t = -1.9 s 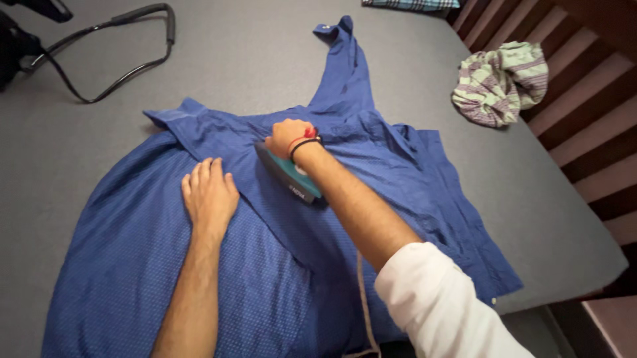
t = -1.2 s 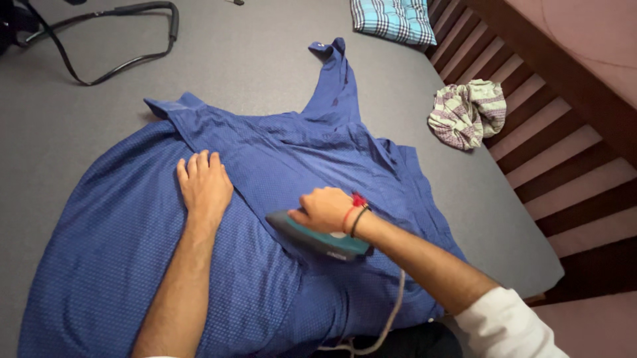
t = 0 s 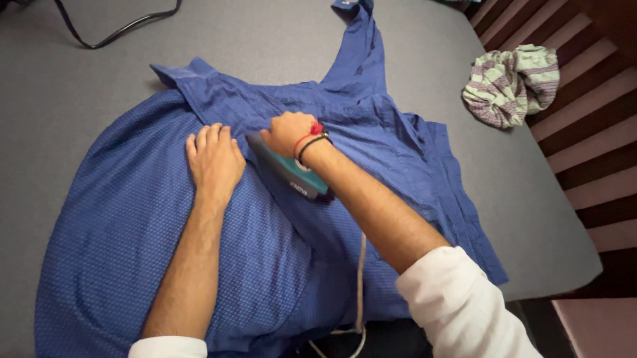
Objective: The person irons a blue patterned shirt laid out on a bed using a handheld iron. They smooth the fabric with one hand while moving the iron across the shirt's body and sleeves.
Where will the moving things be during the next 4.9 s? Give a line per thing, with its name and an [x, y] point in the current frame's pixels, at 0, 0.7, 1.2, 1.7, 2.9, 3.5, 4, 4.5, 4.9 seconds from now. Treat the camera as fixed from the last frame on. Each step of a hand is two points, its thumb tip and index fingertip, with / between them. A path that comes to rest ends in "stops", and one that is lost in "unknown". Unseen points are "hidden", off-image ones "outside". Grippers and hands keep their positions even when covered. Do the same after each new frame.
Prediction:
teal and black clothes iron: [291, 167] [343, 223] [300, 158] [289, 143] [373, 218] [367, 213] [342, 210] [209, 190] [201, 174]
left hand: [235, 141]/[226, 127] [238, 144]/[229, 130] [251, 143]/[229, 123] [262, 156]/[242, 129] [240, 299]/[221, 266] [190, 214]/[165, 187] [122, 195]/[95, 172] [105, 209]/[77, 186] [94, 214]/[55, 188]
right hand: [262, 133]/[280, 135] [313, 195]/[338, 195] [274, 121]/[294, 125] [268, 105]/[283, 107] [344, 184]/[362, 184] [340, 180]/[360, 181] [309, 203]/[322, 183] [167, 183]/[184, 165] [161, 174]/[177, 152]

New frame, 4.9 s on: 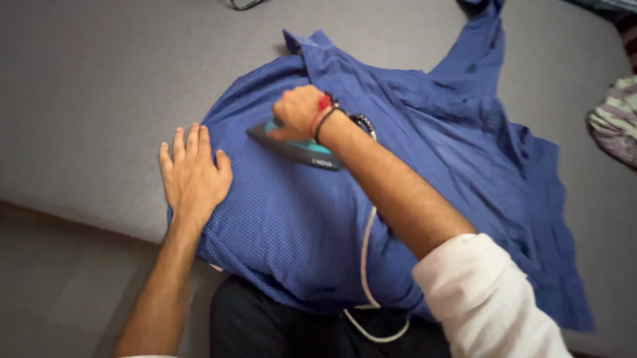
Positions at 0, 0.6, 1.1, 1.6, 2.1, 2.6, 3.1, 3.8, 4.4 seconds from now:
teal and black clothes iron: [302, 144] [328, 193] [307, 143] [356, 240] outside outside outside [579, 275] [449, 171]
blue patterned shirt: [353, 197] [353, 197] [353, 197] [353, 197] [353, 197] [366, 198] [373, 217] [382, 205] [352, 185]
left hand: [219, 154]/[200, 128] [223, 156]/[202, 131] [225, 160]/[205, 134] [226, 151]/[208, 131] [317, 155]/[300, 140] [391, 113]/[370, 108] outside [380, 264]/[386, 247] [186, 189]/[169, 182]
right hand: [272, 136]/[288, 121] [298, 182]/[317, 170] [279, 132]/[297, 118] [336, 254]/[349, 227] outside outside outside [602, 259]/[600, 237] [450, 138]/[459, 144]

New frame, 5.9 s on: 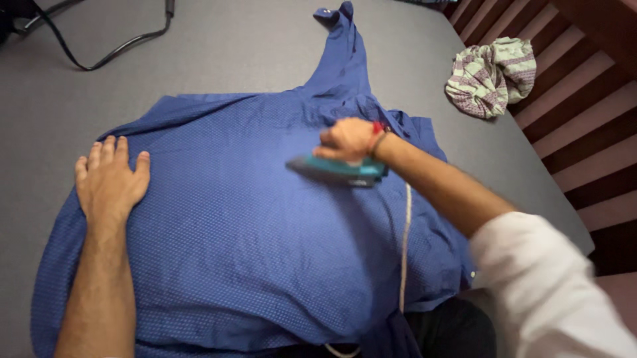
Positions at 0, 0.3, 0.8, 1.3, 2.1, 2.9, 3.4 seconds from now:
teal and black clothes iron: [340, 167] [337, 208] [304, 143] [292, 191] [276, 141] [228, 138] [347, 249]
blue patterned shirt: [259, 214] [259, 214] [252, 213] [247, 215] [264, 215] [255, 206] [287, 211]
left hand: [143, 155]/[118, 137] [142, 153]/[120, 137] [118, 151]/[101, 142] [90, 144]/[87, 146] [83, 139]/[74, 141] [82, 132]/[77, 135] [125, 124]/[115, 113]
right hand: [317, 154]/[332, 150] [315, 197]/[338, 190] [283, 116]/[305, 124] [270, 177]/[292, 172] [250, 112]/[268, 121] [192, 119]/[215, 122] [318, 250]/[339, 243]

